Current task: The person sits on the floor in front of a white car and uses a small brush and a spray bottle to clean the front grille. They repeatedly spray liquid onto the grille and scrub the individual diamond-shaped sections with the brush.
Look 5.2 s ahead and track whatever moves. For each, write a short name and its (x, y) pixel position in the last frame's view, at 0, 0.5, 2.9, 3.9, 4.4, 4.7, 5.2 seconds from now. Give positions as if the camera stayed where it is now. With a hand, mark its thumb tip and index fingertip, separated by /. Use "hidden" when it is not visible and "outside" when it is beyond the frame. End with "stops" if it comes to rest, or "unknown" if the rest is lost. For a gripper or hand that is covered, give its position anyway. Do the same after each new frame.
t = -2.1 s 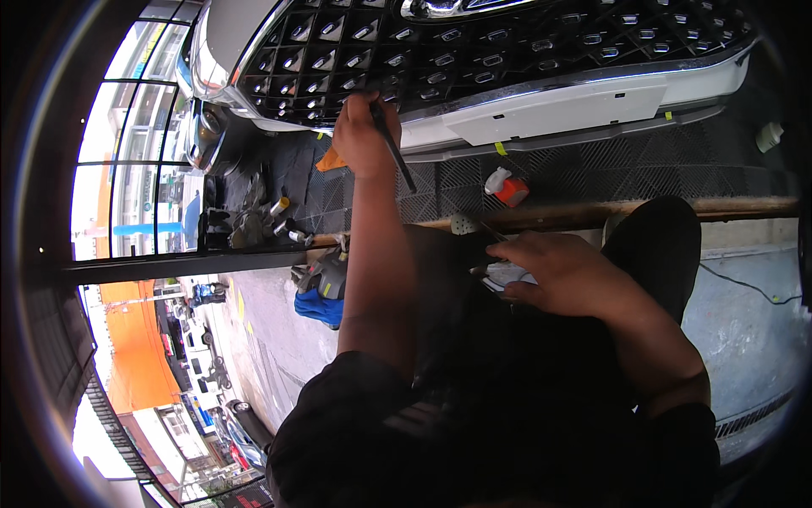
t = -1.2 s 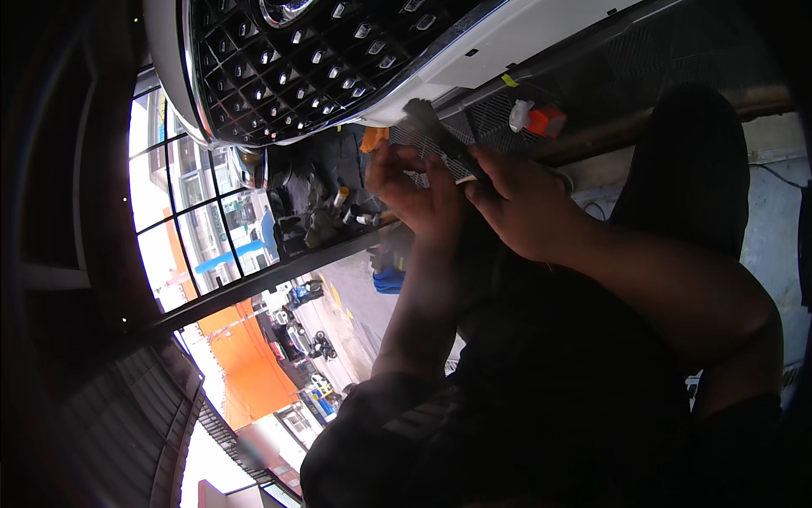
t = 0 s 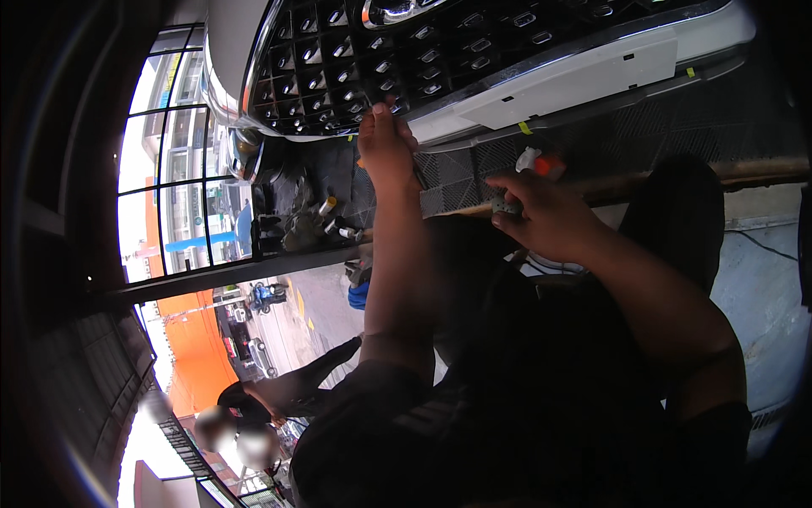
black detailing brush: (396, 131) (410, 123) (553, 177) (580, 148) (523, 110) (517, 111) (526, 112)
orange spray bottle with white nozzle: (542, 165) (542, 165) (477, 199) (467, 195) (479, 186) (485, 179) (474, 177)
left hand: (379, 100)/(396, 98) (375, 92)/(397, 84) (484, 216)/(470, 196) (462, 187)/(434, 131) (476, 183)/(459, 137) (482, 180)/(467, 141) (472, 177)/(450, 127)
right hand: (497, 221)/(496, 182) (510, 214)/(510, 170) (529, 183)/(536, 177) (566, 137)/(561, 129) (499, 100)/(508, 111) (489, 98)/(503, 114) (503, 93)/(509, 107)

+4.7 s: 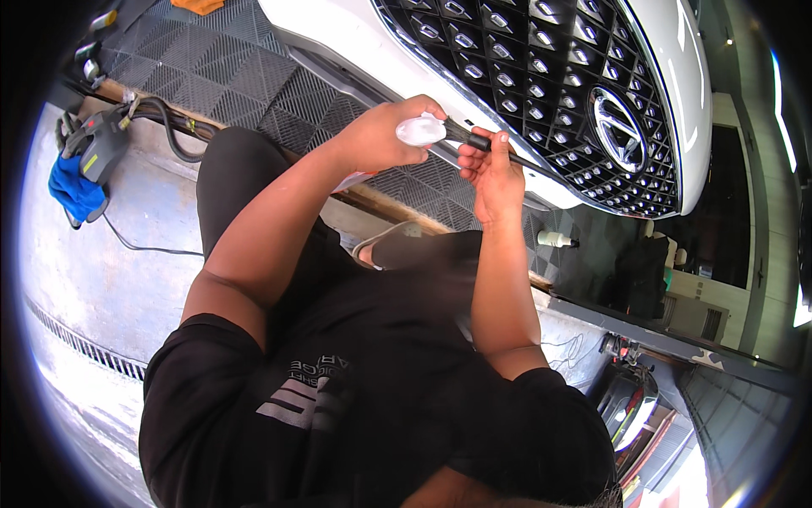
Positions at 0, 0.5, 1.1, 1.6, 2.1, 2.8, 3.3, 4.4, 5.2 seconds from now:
black detailing brush: (500, 151) (502, 157) (492, 164) (477, 144) (462, 126) (464, 116) (424, 82) (467, 105) (471, 116)
orange spray bottle with white nozzle: (396, 147) (387, 137) (338, 142) (321, 141) (319, 155) (318, 144) stops
left hand: (421, 156)/(442, 120) (413, 144)/(447, 99) (377, 174)/(411, 149) (362, 171)/(396, 145) (360, 186)/(392, 157) (360, 173)/(392, 146) (360, 174)/(393, 146) stops
right hand: (502, 130)/(474, 132) (513, 139)/(484, 136) (475, 145)/(475, 134) (460, 124)/(460, 121) (452, 98)/(455, 98) (454, 92)/(457, 93) (409, 60)/(406, 62) (469, 73)/(475, 75) (473, 82)/(477, 79)

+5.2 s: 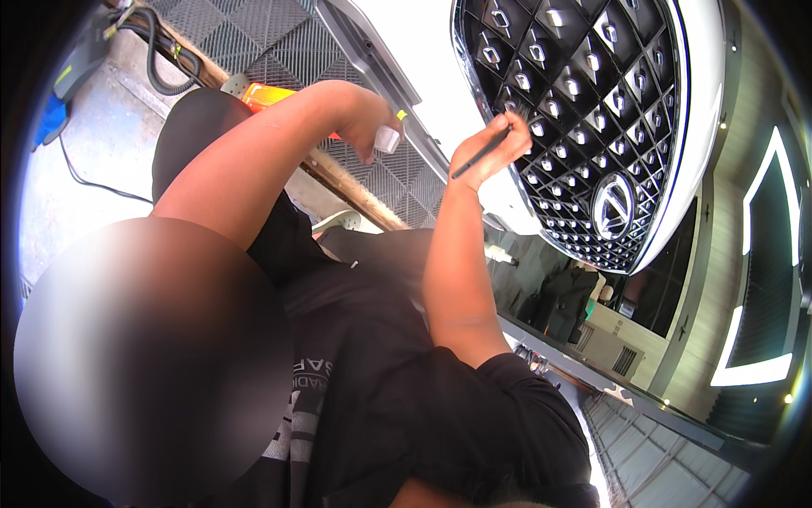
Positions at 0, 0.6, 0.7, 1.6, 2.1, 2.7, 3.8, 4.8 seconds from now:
black detailing brush: (487, 146) (502, 144) (496, 125) (491, 142) (510, 125) (526, 151) (536, 143) (550, 150)
orange spray bottle with white nozzle: (320, 117) (319, 112) (323, 113) (324, 113) (327, 115) (321, 116) (325, 116) (347, 107)
left hand: (359, 162)/(399, 139) (361, 162)/(397, 135) (363, 164)/(398, 136) (363, 155)/(401, 130) (364, 157)/(401, 131) (356, 157)/(398, 134) (358, 159)/(400, 134) (392, 138)/(427, 105)
right hand: (503, 116)/(507, 113) (502, 112)/(505, 112) (499, 94)/(501, 95) (491, 117)/(490, 116) (532, 93)/(535, 95) (536, 122)/(539, 123) (555, 108)/(548, 106) (556, 111)/(568, 110)

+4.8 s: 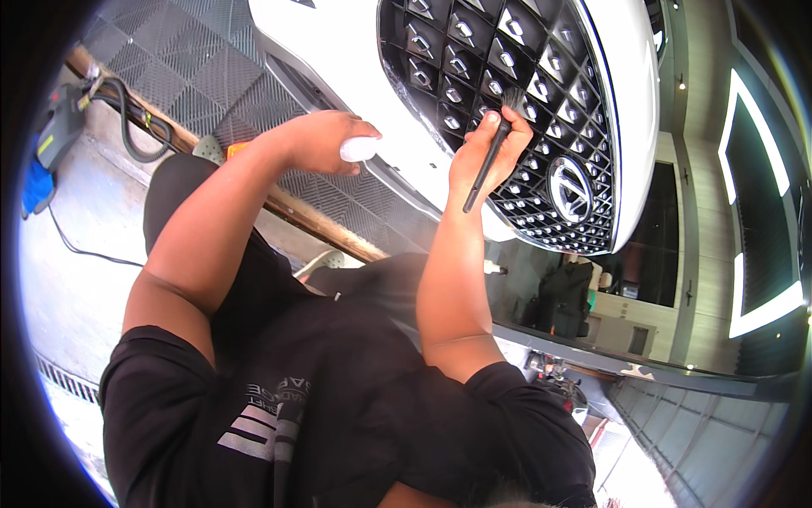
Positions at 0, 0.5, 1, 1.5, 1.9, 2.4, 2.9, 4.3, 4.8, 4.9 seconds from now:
black detailing brush: (494, 149) (431, 97) (430, 102) (466, 139) (496, 153) (494, 122) (529, 169) (557, 180) (504, 105) (501, 122)
orange spray bottle with white nozzle: (304, 152) (329, 172) (298, 199) (318, 153) (365, 105) (365, 108) (371, 114) (318, 110) (313, 115) (312, 115)
left hand: (350, 173)/(376, 136) (336, 192)/(361, 152) (318, 197)/(333, 157) (351, 166)/(372, 131) (408, 119)/(429, 67) (397, 116)/(413, 64) (399, 120)/(426, 62) (372, 110)/(401, 57) (373, 113)/(400, 63) (369, 113)/(397, 64)
right hand: (490, 111)/(502, 107) (460, 68)/(466, 64) (460, 66)/(467, 64) (477, 103)/(486, 99) (486, 110)/(481, 109) (484, 79)/(487, 77) (513, 121)/(531, 113) (531, 147)/(533, 140) (501, 70)/(510, 71) (497, 88)/(506, 82)

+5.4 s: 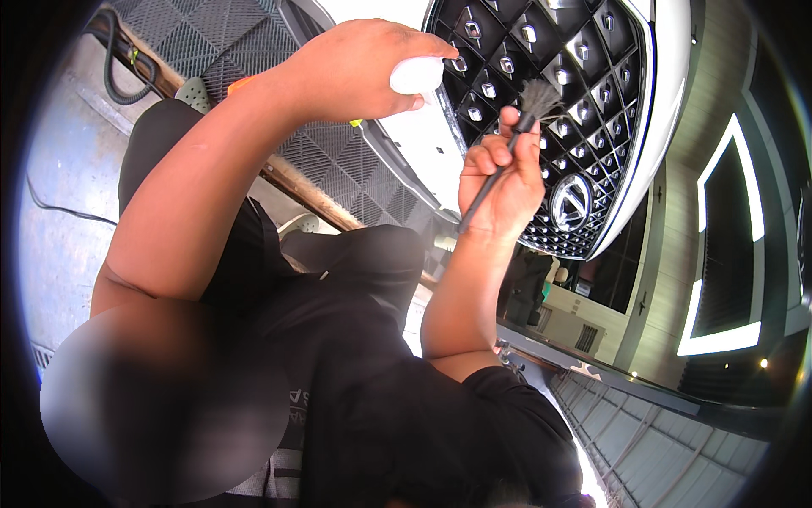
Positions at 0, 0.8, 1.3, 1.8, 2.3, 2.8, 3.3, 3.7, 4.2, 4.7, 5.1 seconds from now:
black detailing brush: (505, 152) (548, 118) (539, 111) (491, 120) (495, 158) (489, 165) (560, 177) (560, 134) (541, 86) (549, 74) (559, 70)
orange spray bottle with white nozzle: (340, 84) (339, 81) (340, 79) (380, 78) (388, 94) (362, 117) (382, 90) (377, 84) (370, 82) (321, 81) (319, 83)
left hand: (408, 96)/(451, 50) (396, 93)/(436, 48) (399, 94)/(435, 51) (392, 95)/(431, 53) (397, 115)/(453, 79) (405, 134)/(455, 95) (394, 106)/(453, 63) (390, 100)/(450, 52) (385, 98)/(445, 55) stops
right hand: (535, 138)/(525, 114) (587, 95)/(587, 102) (581, 92)/(568, 105) (533, 113)/(522, 93) (509, 155)/(496, 142) (520, 153)/(481, 149) (573, 143)/(549, 128) (559, 91)/(553, 94) (550, 56)/(553, 60) (546, 60)/(566, 63) (550, 59)/(566, 62)

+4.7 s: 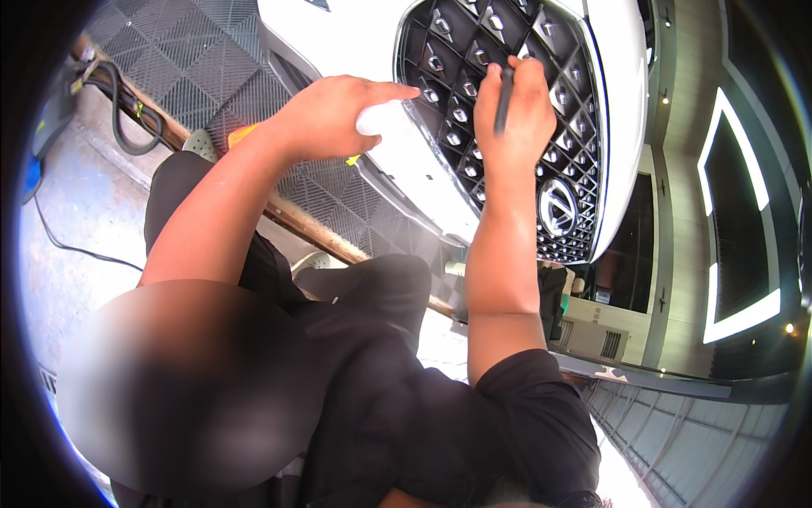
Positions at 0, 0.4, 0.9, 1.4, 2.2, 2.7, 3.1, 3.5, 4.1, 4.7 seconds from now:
black detailing brush: (506, 91) (514, 86) (569, 154) (530, 202) (468, 264) (564, 158) (542, 90) (549, 71) (550, 67) (552, 63)
orange spray bottle with white nozzle: (311, 130) (310, 132) (320, 127) (387, 105) (428, 71) (336, 158) (319, 139) (308, 136) (302, 135) (298, 135)
left hand: (365, 137)/(409, 93) (364, 137)/(408, 95) (376, 133)/(419, 86) (412, 119)/(459, 60) (520, 46)/outside (368, 149)/(386, 99) (366, 132)/(396, 75) (361, 128)/(395, 65) (356, 128)/(393, 68) (352, 118)/(390, 63)
right hand: (501, 79)/(520, 78) (505, 78)/(520, 77) (550, 109)/(560, 108) (509, 168)/(519, 159) (450, 248)/(456, 237) (559, 116)/(571, 107) (546, 69)/(542, 50) (556, 69)/(547, 55) (548, 45)/(534, 34) (560, 66)/(552, 53)

